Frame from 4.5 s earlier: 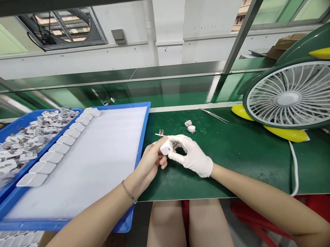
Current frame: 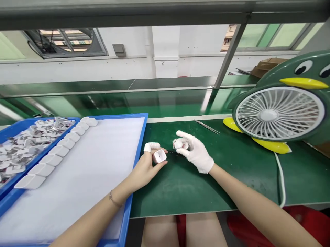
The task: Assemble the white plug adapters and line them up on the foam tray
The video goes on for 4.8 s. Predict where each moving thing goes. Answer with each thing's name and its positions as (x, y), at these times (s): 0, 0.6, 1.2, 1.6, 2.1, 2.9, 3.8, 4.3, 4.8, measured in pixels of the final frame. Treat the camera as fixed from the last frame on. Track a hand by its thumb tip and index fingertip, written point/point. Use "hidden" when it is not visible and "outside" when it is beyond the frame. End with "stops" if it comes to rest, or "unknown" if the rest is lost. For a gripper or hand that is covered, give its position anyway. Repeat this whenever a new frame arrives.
white adapter housing: (160, 156) (162, 159) (165, 162) (168, 160) (169, 158) (169, 169) (164, 164) (153, 156) (163, 163)
wired plug insert with prongs: (179, 144) (172, 156) (175, 160) (178, 155) (170, 145) (168, 155) (160, 152) (149, 145) (160, 151)
left hand: (165, 159)/(162, 148) (165, 161)/(166, 152) (167, 164)/(167, 158) (170, 163)/(174, 158) (172, 157)/(165, 152) (173, 169)/(165, 168) (166, 163)/(163, 159) (156, 152)/(152, 155) (167, 159)/(161, 159)
right hand: (179, 148)/(177, 135) (174, 158)/(169, 146) (174, 161)/(166, 149) (175, 161)/(175, 136) (169, 163)/(175, 149) (170, 171)/(171, 164) (182, 135)/(182, 124) unknown

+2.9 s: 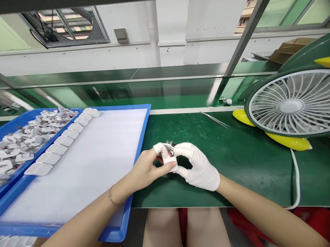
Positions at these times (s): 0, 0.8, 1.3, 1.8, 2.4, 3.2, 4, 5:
white adapter housing: (171, 163) (164, 158) (153, 150) (163, 157) hidden hidden hidden hidden
wired plug insert with prongs: (170, 149) (161, 146) (149, 137) (161, 144) hidden hidden hidden hidden
white adapter housing: hidden hidden hidden hidden (182, 153) (169, 147) (169, 146) (170, 150)
wired plug insert with prongs: hidden hidden hidden hidden hidden (180, 139) (180, 146) (181, 150)
left hand: (174, 163)/(166, 162) (167, 158)/(164, 152) (156, 146)/(152, 148) (168, 154)/(162, 152) (180, 159)/(181, 140) (173, 152)/(171, 140) (173, 151)/(172, 140) (172, 153)/(173, 143)
right hand: (171, 165)/(172, 158) (186, 128)/(186, 116) unknown

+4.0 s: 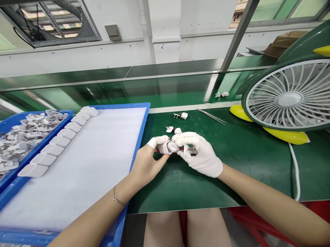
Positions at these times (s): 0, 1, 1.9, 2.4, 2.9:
white adapter housing: (165, 148) (166, 151) (164, 151) (173, 156) (171, 155)
wired plug insert with prongs: (176, 147) (177, 151) (172, 135) (172, 143) (170, 145)
left hand: (169, 152)/(168, 140) (168, 155)/(169, 144) (170, 153)/(164, 149) (176, 155)/(170, 155) (176, 158)/(174, 155)
right hand: (181, 149)/(178, 146) (182, 154)/(180, 150) (175, 165)/(181, 140) (173, 160)/(175, 152) (172, 159)/(172, 152)

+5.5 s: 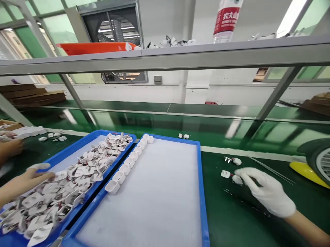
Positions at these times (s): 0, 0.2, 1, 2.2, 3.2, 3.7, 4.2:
white adapter housing: hidden hidden (226, 191) (244, 190) (254, 197) (260, 197) (265, 206)
wired plug insert with prongs: (234, 178) (234, 178) (262, 174) (259, 193) (261, 198) (247, 178) (250, 190)
right hand: (240, 176)/(238, 174) (225, 175)/(219, 162) (297, 178)/(275, 172) (272, 197)/(272, 178) (269, 204)/(265, 173) (261, 205)/(271, 188) (266, 212)/(275, 200)

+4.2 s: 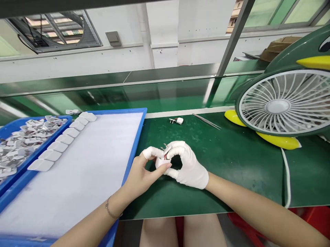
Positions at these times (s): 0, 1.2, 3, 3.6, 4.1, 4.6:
white adapter housing: (163, 164) (161, 159) outside hidden hidden hidden
wired plug insert with prongs: (167, 152) (165, 165) outside hidden hidden hidden
wired plug insert with prongs: (178, 121) (178, 121) (178, 121) (178, 121) (178, 121) (179, 128)
left hand: (168, 163)/(162, 160) (161, 167)/(162, 156) outside outside (18, 166)/(19, 163) (82, 126)/(84, 126)
right hand: (163, 168)/(168, 158) (170, 174)/(156, 173) unknown

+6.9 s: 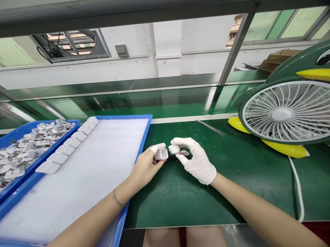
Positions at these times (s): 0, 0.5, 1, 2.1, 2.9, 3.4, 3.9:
white adapter housing: (161, 154) (162, 158) (162, 159) (161, 158) (166, 169) (166, 162) (142, 147)
wired plug insert with prongs: (176, 150) (171, 156) (172, 158) (175, 156) (176, 167) (178, 169) (143, 136)
left hand: (165, 158)/(165, 147) (165, 161)/(164, 150) (165, 162)/(166, 151) (166, 162)/(166, 155) (171, 169)/(165, 171) (168, 169)/(172, 159) (139, 144)/(140, 141)
right hand: (179, 155)/(174, 142) (178, 159)/(169, 150) (179, 159)/(171, 158) (174, 166)/(175, 140) (168, 176)/(167, 164) (179, 155)/(174, 141) (181, 154)/(175, 146)

